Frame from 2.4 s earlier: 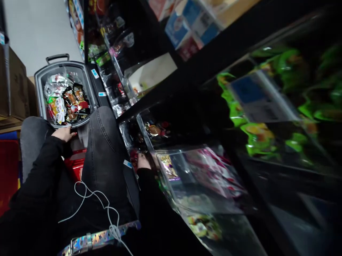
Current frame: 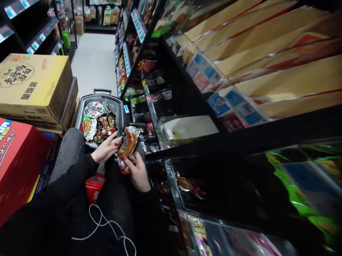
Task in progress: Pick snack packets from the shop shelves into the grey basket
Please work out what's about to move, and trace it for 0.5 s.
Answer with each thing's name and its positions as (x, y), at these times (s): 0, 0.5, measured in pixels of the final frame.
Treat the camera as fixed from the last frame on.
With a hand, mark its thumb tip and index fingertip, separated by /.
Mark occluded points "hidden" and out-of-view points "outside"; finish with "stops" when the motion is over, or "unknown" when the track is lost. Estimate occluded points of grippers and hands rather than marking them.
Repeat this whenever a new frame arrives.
left hand: (119, 145)/(120, 132) (122, 151)/(126, 137)

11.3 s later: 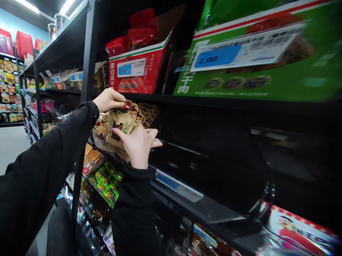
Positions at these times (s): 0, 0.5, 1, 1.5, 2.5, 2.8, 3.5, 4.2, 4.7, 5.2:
stack of tan jerky pouches: (124, 127) (137, 109) (30, 220) (18, 233) (2, 236) outside (2, 243) outside outside outside
tan jerky pouch: hidden hidden hidden hidden (54, 198) (50, 201) (45, 195) (52, 197) (14, 211) (9, 202)
left hand: (127, 107)/(125, 108) (87, 86)/(96, 85) (19, 225)/(37, 213) (9, 242)/(26, 230) outside/(6, 225) outside/(6, 226) outside/(4, 232) outside outside outside
right hand: (115, 129)/(131, 129) (115, 127)/(118, 121) (27, 221)/(36, 213) (15, 238)/(29, 216) (62, 195)/(43, 201) (59, 196)/(41, 200) (56, 189)/(43, 189) (50, 210)/(54, 196) (7, 221)/(18, 206) (3, 211)/(10, 205)

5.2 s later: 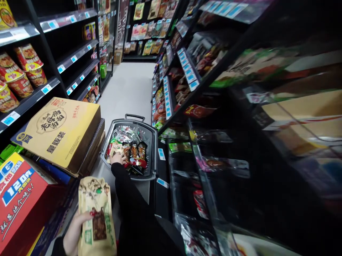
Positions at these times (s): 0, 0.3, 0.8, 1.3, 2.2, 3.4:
stack of tan jerky pouches: (97, 219) (114, 161) (116, 161) (111, 157) (106, 155) (116, 160)
tan jerky pouch: hidden hidden (132, 166) (163, 180) (142, 165) (120, 166)
left hand: (94, 203)/(95, 191) (114, 162)/(116, 156) (120, 162)/(122, 158) (114, 157)/(115, 150) (108, 154)/(108, 148) (121, 161)/(122, 158)
right hand: (111, 153)/(116, 151) (131, 162)/(128, 163) (139, 164)/(139, 167) (151, 170)/(150, 176) (151, 166)/(148, 168) (128, 172)/(126, 174)

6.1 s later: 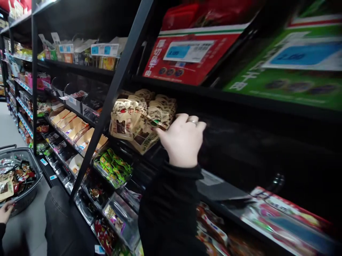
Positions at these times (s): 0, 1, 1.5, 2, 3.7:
bunch of tan jerky pouches: (159, 118) (164, 107) (118, 183) (43, 243) (11, 231)
right hand: (150, 124)/(170, 118) (186, 105)/(179, 105) (108, 164)/(106, 162) (37, 205)/(39, 203) (60, 183)/(59, 193)

